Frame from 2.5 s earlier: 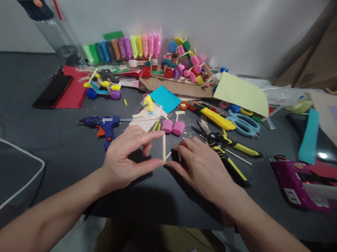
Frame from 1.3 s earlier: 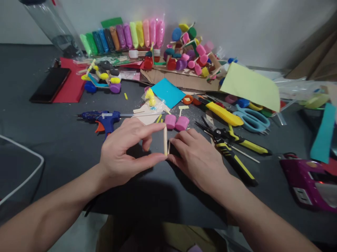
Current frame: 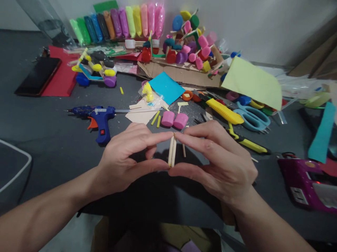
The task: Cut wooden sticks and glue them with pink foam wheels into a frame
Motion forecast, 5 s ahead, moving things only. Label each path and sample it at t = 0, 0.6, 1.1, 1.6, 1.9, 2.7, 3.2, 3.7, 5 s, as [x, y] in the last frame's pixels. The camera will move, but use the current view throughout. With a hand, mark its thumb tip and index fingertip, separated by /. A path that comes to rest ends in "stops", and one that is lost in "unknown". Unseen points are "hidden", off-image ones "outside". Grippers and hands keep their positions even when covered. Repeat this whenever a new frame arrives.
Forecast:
short wooden stick: [171, 150] [171, 151] [169, 148] [162, 158] [163, 157] stops
short wooden stick: [174, 153] [174, 153] [172, 150] [164, 158] stops
left hand: [171, 164]/[184, 134] [170, 163]/[183, 135] [167, 157]/[176, 137] [160, 164]/[168, 150] [164, 170]/[168, 147] [163, 162]/[166, 148] [165, 161]/[167, 152] [164, 161]/[164, 154] [165, 167]/[164, 147]
right hand: [168, 168]/[172, 137] [169, 166]/[168, 139] [173, 167]/[175, 137] [165, 168]/[171, 148] [166, 165]/[171, 149] [164, 162]/[168, 148] [162, 160]/[167, 152] [163, 160]/[167, 154] [180, 145]/[176, 142]

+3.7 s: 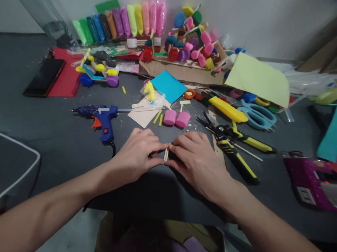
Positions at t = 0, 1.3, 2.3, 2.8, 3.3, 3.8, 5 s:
left hand: [166, 159]/[166, 153] [167, 165]/[166, 146] [161, 160]/[170, 149] [163, 161]/[170, 150] [166, 163]/[170, 153] [170, 166]/[170, 151] [173, 166]/[171, 152]
right hand: [165, 159]/[169, 152] [182, 143]/[178, 141] [175, 150]/[173, 154] [175, 149]/[171, 151] [172, 152]/[171, 152] [174, 150]/[174, 153] [173, 154]/[177, 159]

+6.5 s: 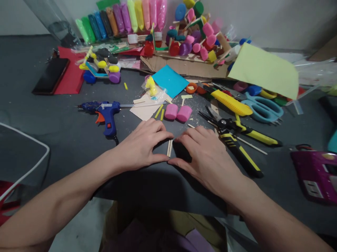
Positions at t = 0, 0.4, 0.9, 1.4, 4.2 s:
blue hot glue gun: [106, 111] [106, 111] [106, 111] [106, 111] [120, 86]
left hand: [172, 159]/[173, 139] [171, 154]/[168, 140] [171, 151]/[170, 135] [175, 158]/[176, 134] unknown
right hand: [169, 159]/[178, 144] [169, 154]/[174, 142] [177, 144]/[179, 147] [180, 145]/[177, 144] [95, 100]/[109, 94]

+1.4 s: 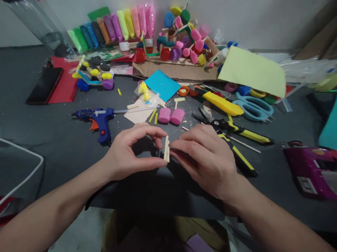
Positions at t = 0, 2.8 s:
blue hot glue gun: [100, 118] [110, 92]
right hand: [172, 149]/[170, 148] [83, 110]/[98, 103]

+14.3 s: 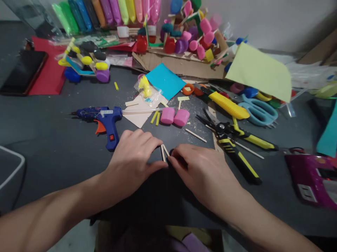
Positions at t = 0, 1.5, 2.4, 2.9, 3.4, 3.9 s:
left hand: [170, 164]/[161, 146] [161, 162]/[164, 146] [162, 159]/[163, 147] stops
right hand: [173, 154]/[178, 164] [169, 158]/[169, 145] [167, 157]/[166, 151] [165, 157]/[167, 153] [168, 157]/[168, 151] [168, 157]/[167, 149]

